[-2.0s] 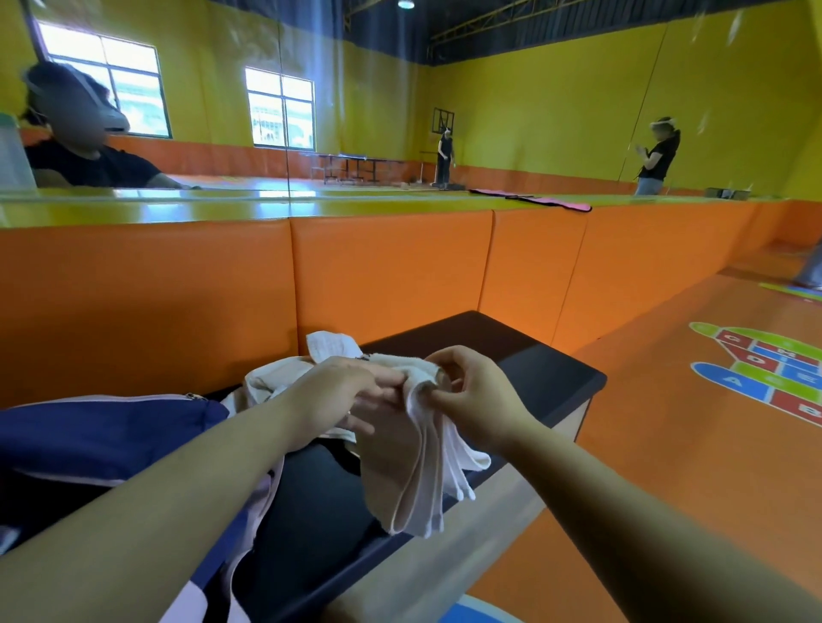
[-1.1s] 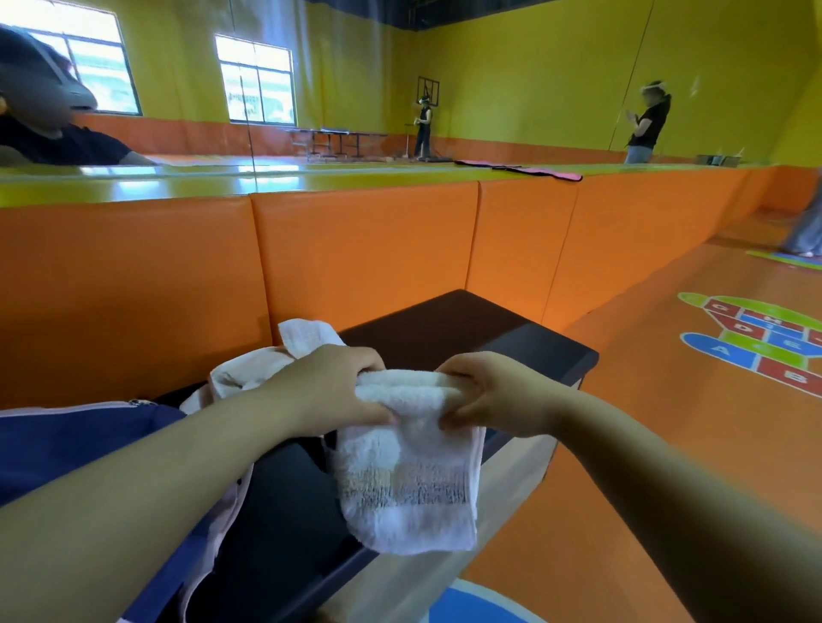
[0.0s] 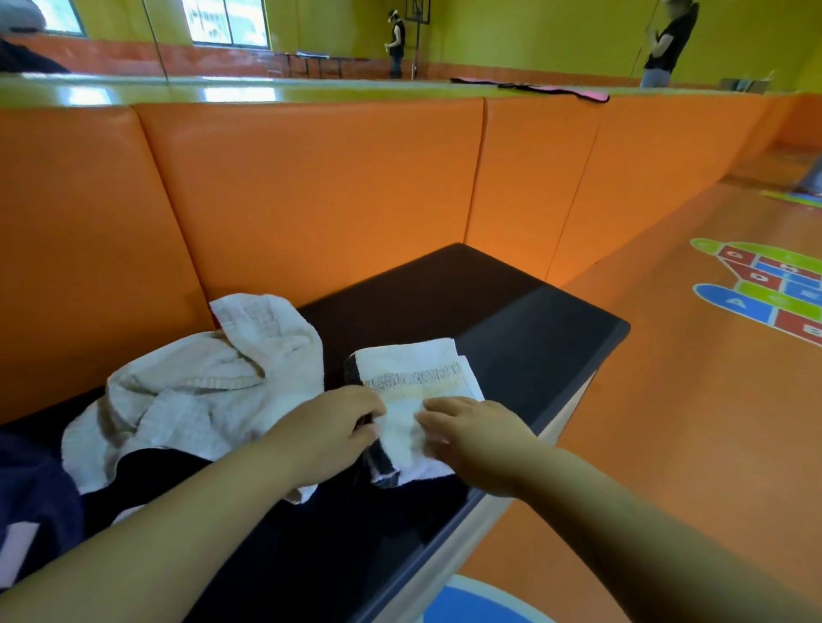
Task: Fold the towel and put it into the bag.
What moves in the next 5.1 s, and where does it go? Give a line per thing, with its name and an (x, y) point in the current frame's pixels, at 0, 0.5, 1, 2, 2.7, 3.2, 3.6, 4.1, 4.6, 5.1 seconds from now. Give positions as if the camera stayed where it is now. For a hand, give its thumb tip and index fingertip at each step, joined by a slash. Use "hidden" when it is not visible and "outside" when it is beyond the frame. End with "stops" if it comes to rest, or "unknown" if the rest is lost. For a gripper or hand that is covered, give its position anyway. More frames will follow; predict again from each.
white towel with dark border: (411, 405) (434, 373) (444, 397) stops
pale houndstooth towel: (205, 392) (216, 394) (274, 496) (194, 473) (207, 415) (234, 472) (232, 478) (144, 499) (182, 539) (181, 541)
left hand: (382, 422)/(388, 411) (298, 447)/(289, 397) (257, 509)/(256, 455) (60, 367)/(54, 374) outside (177, 538)/(119, 571) (130, 534)/(125, 490) outside (25, 512)/(22, 462) (11, 495)/(11, 464)
right hand: (426, 438)/(419, 417) (472, 405)/(443, 377) (346, 446)/(347, 382) (347, 325)/(396, 343) (369, 224)/(373, 253) (317, 455)/(360, 423) (326, 419)/(352, 417) (338, 264)/(361, 263) (290, 459)/(328, 468) (236, 476)/(275, 454)

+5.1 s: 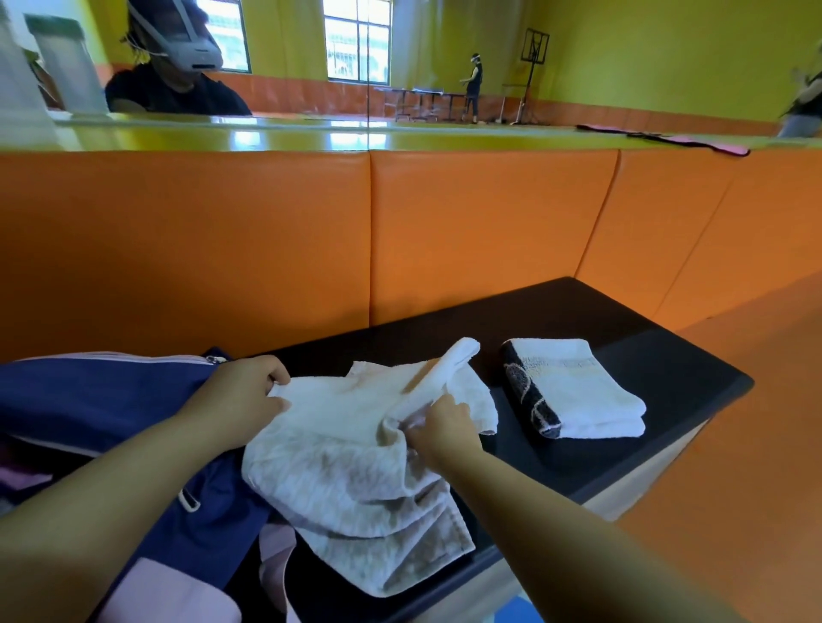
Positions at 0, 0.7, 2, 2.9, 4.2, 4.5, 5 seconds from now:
pale houndstooth towel: (360, 462) (380, 441) (384, 481) (377, 459) (408, 388) (327, 421) (382, 428)
left hand: (289, 395)/(287, 377) (271, 326)/(271, 323) (285, 371)/(282, 331) (249, 309)/(245, 305) outside outside outside
right hand: (401, 425)/(426, 417) (491, 353)/(516, 362) (527, 380)/(552, 383) (569, 365)/(585, 337) outside outside outside

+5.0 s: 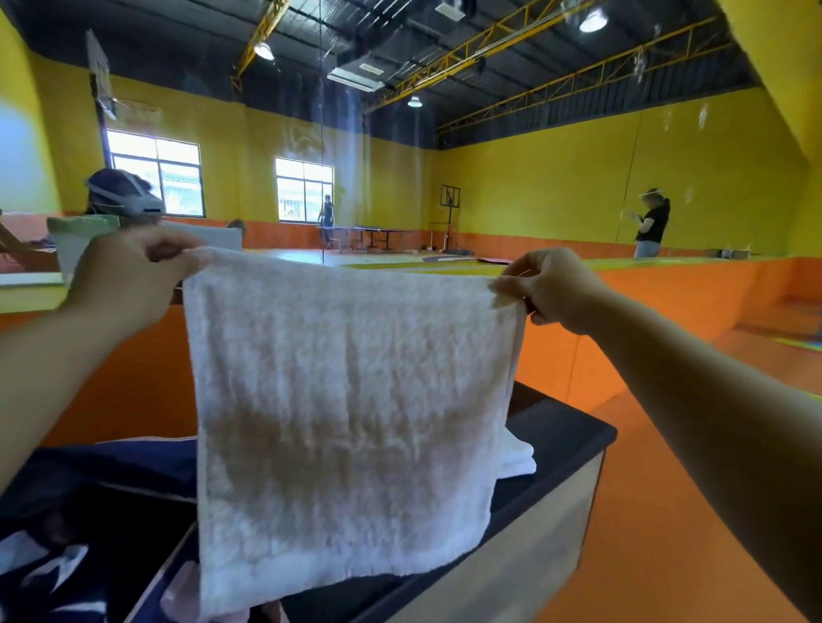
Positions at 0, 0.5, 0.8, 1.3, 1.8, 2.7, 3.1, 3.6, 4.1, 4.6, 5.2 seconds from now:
pale houndstooth towel: (349, 417) (356, 411) (369, 406) (373, 487) (368, 480) (374, 502) (378, 513) (375, 517) (367, 514) (379, 490) (378, 500)
left hand: (211, 250)/(208, 240) (228, 292)/(216, 274) (218, 271)/(211, 272) (263, 375)/(263, 375) (281, 398)/(282, 396) (277, 512)/(281, 512) (281, 552)/(281, 555) (335, 529)/(344, 503) (344, 537)/(346, 517) (369, 532)/(370, 516) (367, 561)/(370, 530)
right hand: (489, 283)/(503, 286) (495, 300)/(504, 293) (515, 277)/(525, 282) (471, 359)/(473, 363) (435, 377)/(435, 382) (479, 486)/(472, 484) (487, 523)/(479, 520) (407, 545)/(413, 529) (402, 497)/(395, 478) (399, 523)/(389, 516) (429, 576)/(408, 540)

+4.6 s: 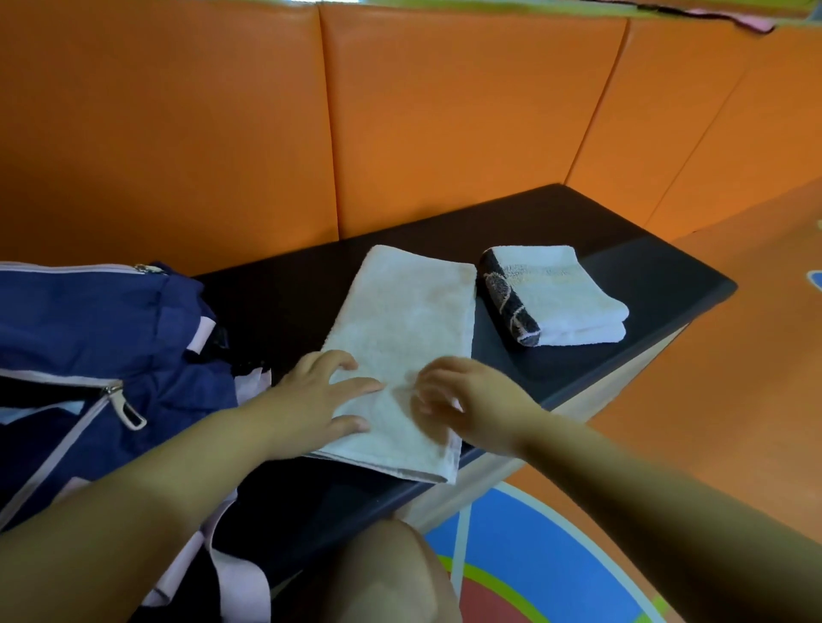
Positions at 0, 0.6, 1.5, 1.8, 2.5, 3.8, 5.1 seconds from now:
pale houndstooth towel: (398, 357) (398, 379) (415, 393) (418, 385) (415, 426) (276, 441) outside
navy duffel bag with pink straps: (96, 392) (96, 392) (96, 392) (96, 392) (96, 392) (96, 392) (6, 519)
left hand: (378, 429)/(385, 383) (376, 451)/(383, 406) (359, 347)/(346, 340) (367, 364)/(352, 332) (371, 401)/(363, 374) (247, 402)/(269, 363) outside
right hand: (424, 403)/(412, 388) (461, 469)/(435, 423) (482, 334)/(474, 345) (472, 337)/(488, 358) (444, 417)/(483, 329) (349, 473)/(341, 376) outside

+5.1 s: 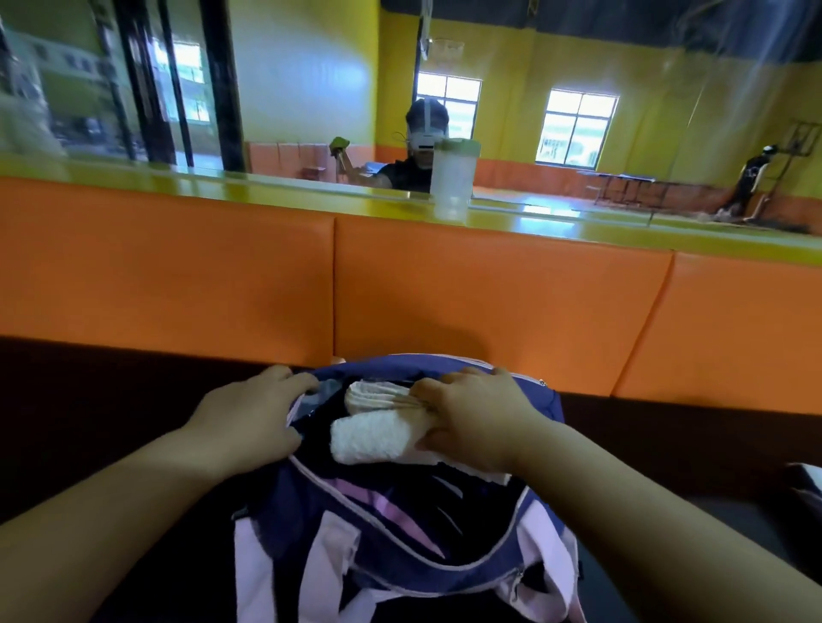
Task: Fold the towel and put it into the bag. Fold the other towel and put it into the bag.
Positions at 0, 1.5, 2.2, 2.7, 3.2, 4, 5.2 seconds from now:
white towel with dark border: (809, 483) (809, 483) (809, 483) outside outside outside (807, 568)
pale houndstooth towel: (385, 424) (363, 446) (351, 457) stops
navy duffel bag with pink straps: (405, 501) (406, 482) (403, 457) (358, 445) stops
left hand: (305, 424)/(325, 373) (333, 407)/(347, 354) (572, 466)/(552, 464) (750, 544)/(735, 539) (736, 564)/(728, 531) outside/(754, 591) (734, 532)/(708, 533)
right hand: (419, 427)/(414, 388) (343, 468)/(324, 444) (681, 513)/(659, 483) outside outside outside (769, 559)/(739, 507)

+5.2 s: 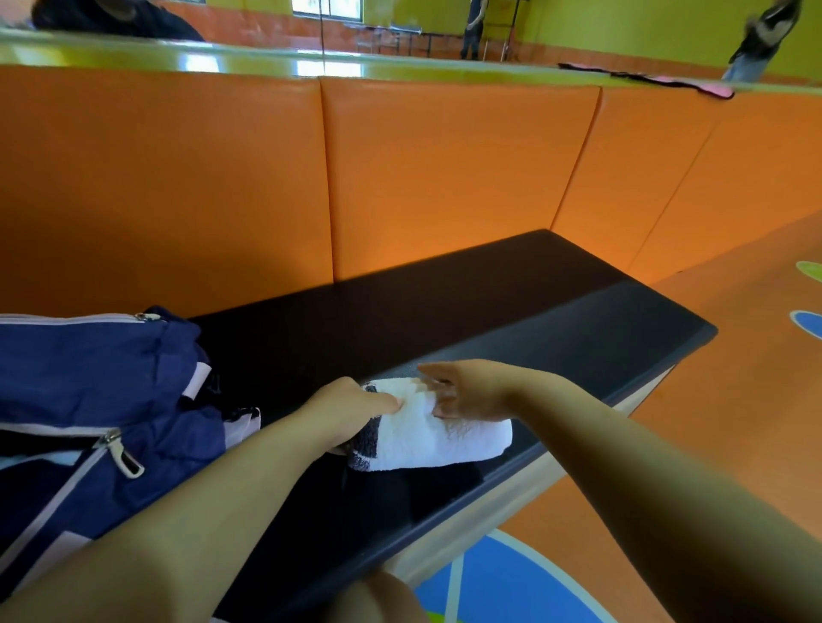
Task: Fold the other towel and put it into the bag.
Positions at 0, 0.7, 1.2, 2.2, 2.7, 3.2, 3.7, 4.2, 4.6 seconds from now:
white towel with dark border: (428, 428) (408, 513) (122, 541) outside hidden outside hidden outside outside
navy duffel bag with pink straps: (90, 437) (90, 437) (90, 437) outside outside outside outside outside outside
left hand: (400, 401)/(382, 412) (379, 492)/(398, 454) (82, 530)/(129, 450) outside outside outside outside outside outside
right hand: (433, 409)/(417, 365) (431, 521)/(417, 443) (253, 482)/(310, 401) outside outside outside outside outside outside

